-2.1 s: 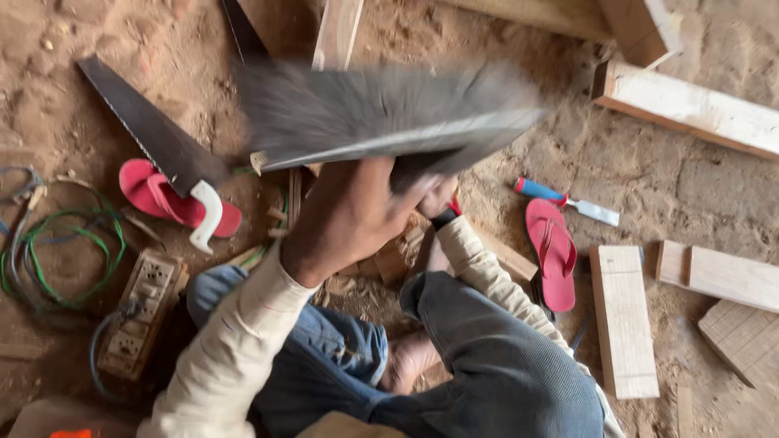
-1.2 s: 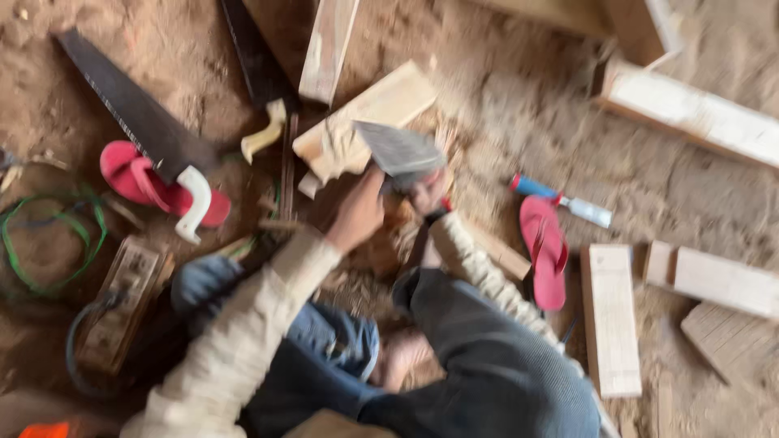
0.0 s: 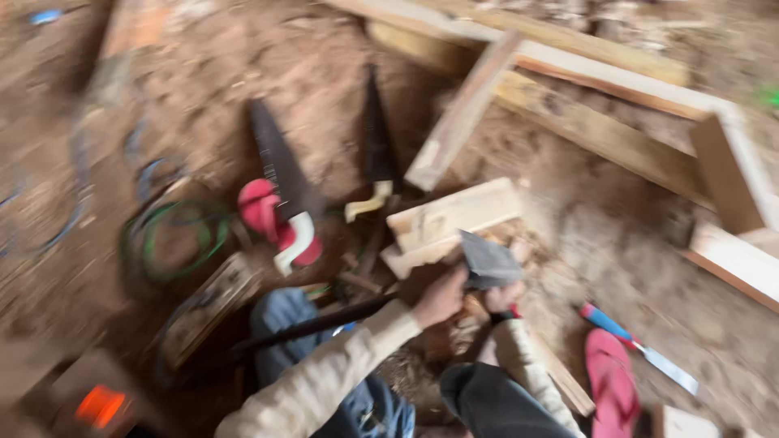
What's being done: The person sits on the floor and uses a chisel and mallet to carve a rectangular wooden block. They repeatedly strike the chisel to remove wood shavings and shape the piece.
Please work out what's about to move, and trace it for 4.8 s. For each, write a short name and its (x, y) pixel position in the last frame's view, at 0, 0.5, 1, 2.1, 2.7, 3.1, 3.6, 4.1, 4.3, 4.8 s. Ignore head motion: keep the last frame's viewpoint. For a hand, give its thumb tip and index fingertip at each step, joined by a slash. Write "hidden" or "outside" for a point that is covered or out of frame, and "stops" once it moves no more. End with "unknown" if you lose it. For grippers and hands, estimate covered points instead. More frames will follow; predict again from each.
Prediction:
steel adze with dark handle: (487, 263) (404, 265) (324, 311) (336, 340) (323, 322) (368, 282) (505, 244) (511, 239) (521, 206) (518, 216)
wide chisel with red-capped handle: hidden (502, 273) (520, 262) (532, 255) (537, 257) (523, 273) hidden hidden hidden hidden
left hand: (479, 276)/(475, 263) (469, 296)/(472, 291) (415, 284)/(393, 300) (405, 292)/(398, 285) (422, 293)/(402, 310) (450, 295)/(441, 264) (515, 261)/(516, 238) (516, 270)/(519, 255) (527, 267)/(524, 249) (524, 282)/(521, 260)
right hand: (487, 263)/(493, 240) (483, 258)/(492, 251) (516, 249)/(517, 244) (550, 220)/(558, 230) (555, 219)/(562, 229) (520, 261)/(527, 250) (511, 248)/(513, 236) (511, 251)/(513, 235) (499, 257)/(507, 237) (493, 264)/(517, 234)

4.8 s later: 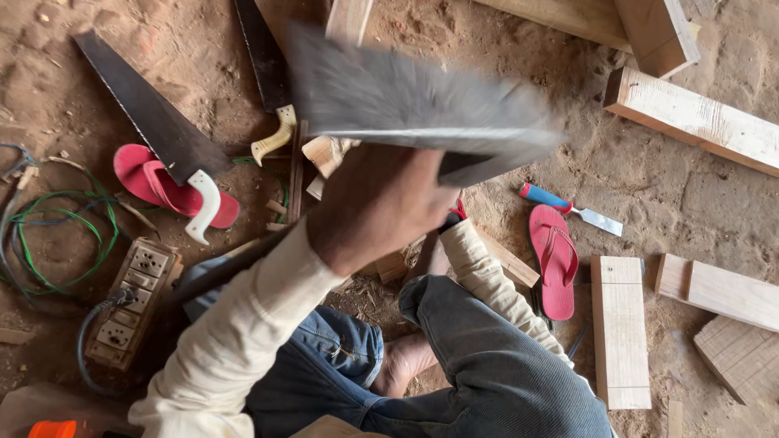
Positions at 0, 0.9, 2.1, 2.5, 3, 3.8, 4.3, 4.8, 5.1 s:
steel adze with dark handle: (420, 112) (405, 162) (399, 155) (406, 168) (304, 195) (395, 176) (331, 192) (272, 248) (269, 261)
wide chisel with red-capped handle: hidden hidden hidden hidden hidden hidden (518, 137) (469, 149) (472, 149)
left hand: (442, 186)/(434, 162) (413, 192)/(417, 163) (412, 193)/(413, 148) (412, 197)/(413, 162) (380, 229)/(364, 198) (385, 196)/(392, 191) (410, 224)/(400, 182) (369, 213)/(358, 223) (370, 221)/(363, 224)
right hand: (417, 169)/(437, 129) (428, 157)/(423, 133) (416, 181)/(418, 149) (409, 174)/(402, 155) (451, 178)/(424, 155) (395, 176)/(404, 148) (495, 143)/(491, 121) (472, 116)/(481, 121) (460, 117)/(466, 128)

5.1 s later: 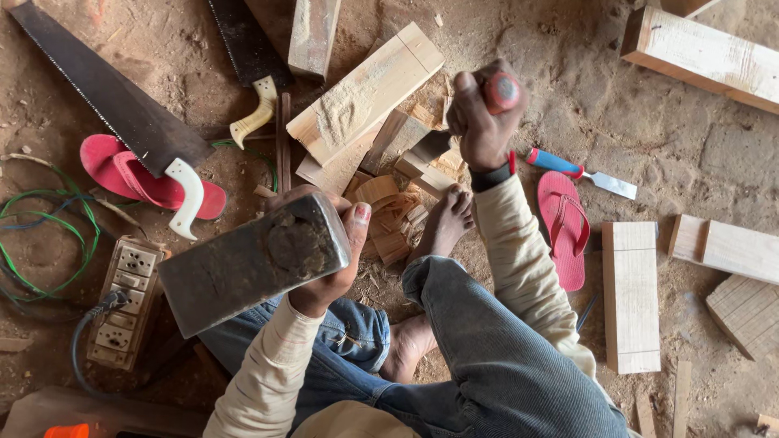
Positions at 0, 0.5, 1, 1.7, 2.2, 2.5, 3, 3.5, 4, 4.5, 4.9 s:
steel adze with dark handle: (256, 263) (274, 216) (192, 45) (428, 108) (294, 164) (248, 225) (224, 261) (226, 260) (227, 258) (258, 150) (438, 86)
wide chisel with red-capped handle: (477, 114) (468, 118) (454, 126) (447, 141) (485, 110) (473, 108) (468, 108) (473, 113) (467, 112) (459, 126) (453, 137)
left hand: (366, 208)/(358, 212) (379, 202)/(374, 191) (389, 140)/(375, 115) (396, 139)/(389, 126) (404, 170)/(406, 156) (362, 187)/(337, 205) (332, 207)/(313, 210) (336, 205)/(316, 209) (337, 202)/(317, 207) (399, 191)/(380, 186) (426, 130)/(427, 105)
right hand: (462, 78)/(470, 89) (449, 100)/(455, 99) (428, 124)/(439, 114) (420, 135)/(428, 118) (479, 74)/(492, 81) (458, 75)/(475, 84) (451, 74)/(467, 87) (457, 78)/(473, 91) (452, 76)/(468, 90) (434, 124)/(441, 105) (437, 139)/(444, 93)

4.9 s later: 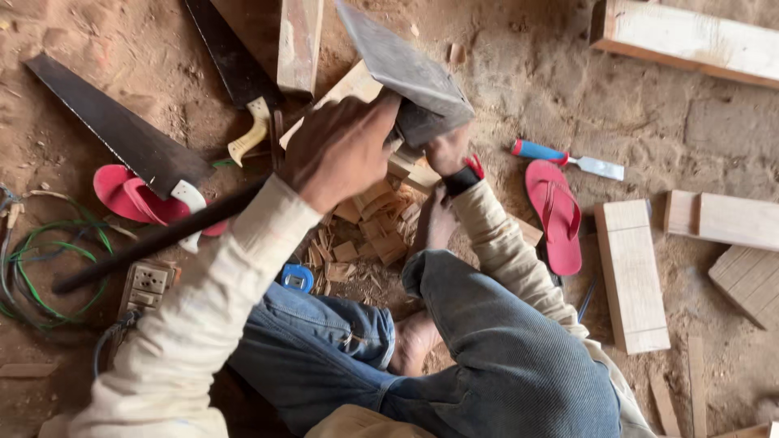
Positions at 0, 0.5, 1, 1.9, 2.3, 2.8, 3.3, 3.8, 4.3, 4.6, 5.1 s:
steel adze with dark handle: (408, 83) (418, 102) (376, 77) (353, 107) (278, 201) (223, 229) (180, 224) (160, 245) (163, 250) (166, 242) (186, 234)
wide chisel with red-capped handle: (435, 135) (430, 149) (417, 137) (448, 162) (459, 171) (490, 175) (465, 171) (506, 65) (428, 105) (433, 108) (420, 112)
left hand: (402, 125)/(400, 102) (396, 139)/(407, 105) (383, 130)/(372, 113) (397, 168)/(381, 139) (361, 193)/(357, 181) (329, 189)/(324, 194) (284, 180)/(259, 171) (260, 188)/(234, 193) (260, 192)/(231, 199) (263, 185)/(240, 194) (299, 196)/(290, 197)
right hand: (419, 136)/(423, 94) (403, 145)/(417, 108) (400, 154)/(396, 125) (441, 106)/(436, 104) (422, 185)/(429, 162) (440, 188)/(443, 129) (434, 180)/(434, 175) (488, 64)/(490, 54) (412, 76)/(428, 83) (420, 77)/(436, 88) (399, 102)/(406, 102)

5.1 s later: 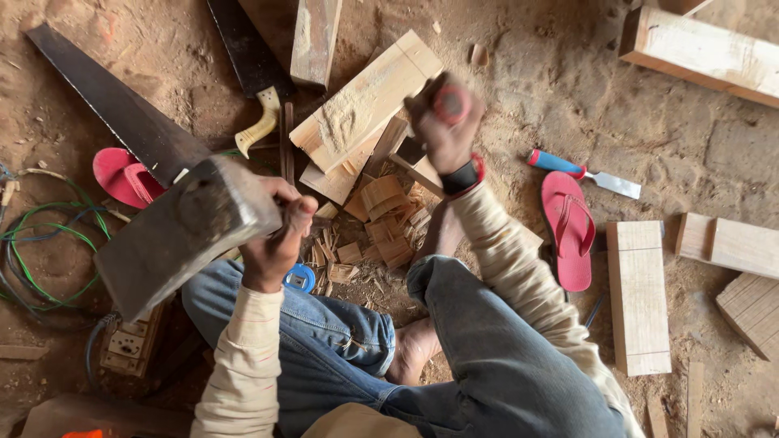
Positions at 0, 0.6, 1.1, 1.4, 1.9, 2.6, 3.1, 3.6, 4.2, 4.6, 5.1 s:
steel adze with dark handle: (189, 234) (387, 100) (364, 91) (360, 31) (363, 131) (198, 277) (199, 256) (196, 263) (215, 47) (379, 27) (388, 111)
wide chisel with red-capped handle: (441, 117) (434, 134) (427, 130) (431, 135) (446, 128) (460, 110) (452, 98) (457, 105) (431, 125) (425, 136) hidden
left hand: (310, 199)/(300, 199) (370, 149)/(353, 143) (386, 128)/(362, 109) (405, 156)/(390, 140) (378, 194)/(367, 167) (306, 214)/(291, 223) (309, 203)/(292, 215) (306, 204)/(291, 218) (352, 154)/(344, 135) (407, 156)/(398, 141) (401, 161)/(388, 120)
right hand: (420, 104)/(427, 105) (400, 129)/(402, 110) (404, 137)/(418, 112) (397, 137)/(408, 112) (422, 119)/(430, 110) (449, 74)/(457, 85) (437, 60)/(449, 76) (447, 65)/(457, 78) (404, 123)/(417, 117) (405, 136)/(415, 114) (399, 150)/(411, 105)

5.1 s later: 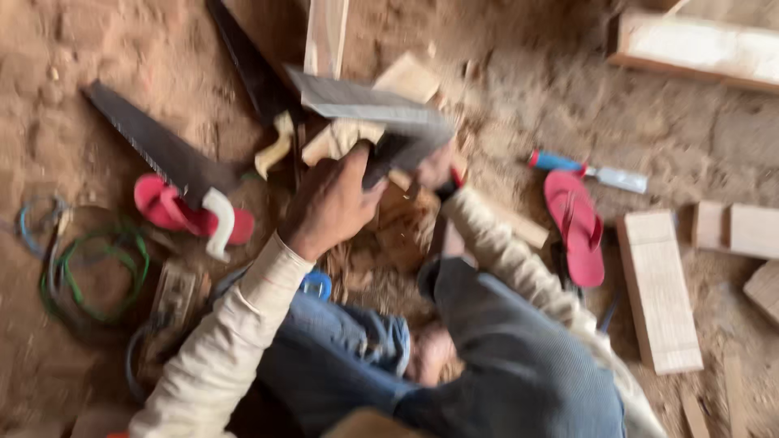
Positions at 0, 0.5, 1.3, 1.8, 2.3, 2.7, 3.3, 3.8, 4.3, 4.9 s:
steel adze with dark handle: (380, 117) (393, 136) (240, 230) (266, 241) (370, 128) (384, 151) (357, 120) (381, 137) (300, 153) (283, 213)
wide chisel with red-capped handle: hidden hidden (457, 128) (440, 147) (435, 148) (432, 149) (427, 151) hidden hidden hidden
left hand: (395, 161)/(381, 125) (367, 174)/(370, 153) (335, 192)/(317, 196) (367, 211)/(337, 191) (431, 168)/(398, 123) (421, 173)/(407, 148) (418, 153)/(389, 94) (402, 157)/(402, 115) (408, 190)/(381, 156) (404, 232)/(389, 185)
right hand: (400, 158)/(407, 117) (393, 167)/(385, 137) (456, 92)/(472, 102) (424, 128)/(431, 132) (401, 147)/(409, 143) (395, 147)/(404, 142) (387, 139)/(395, 133) (388, 140)/(397, 132) (421, 203)/(429, 194) (419, 177)/(423, 156)

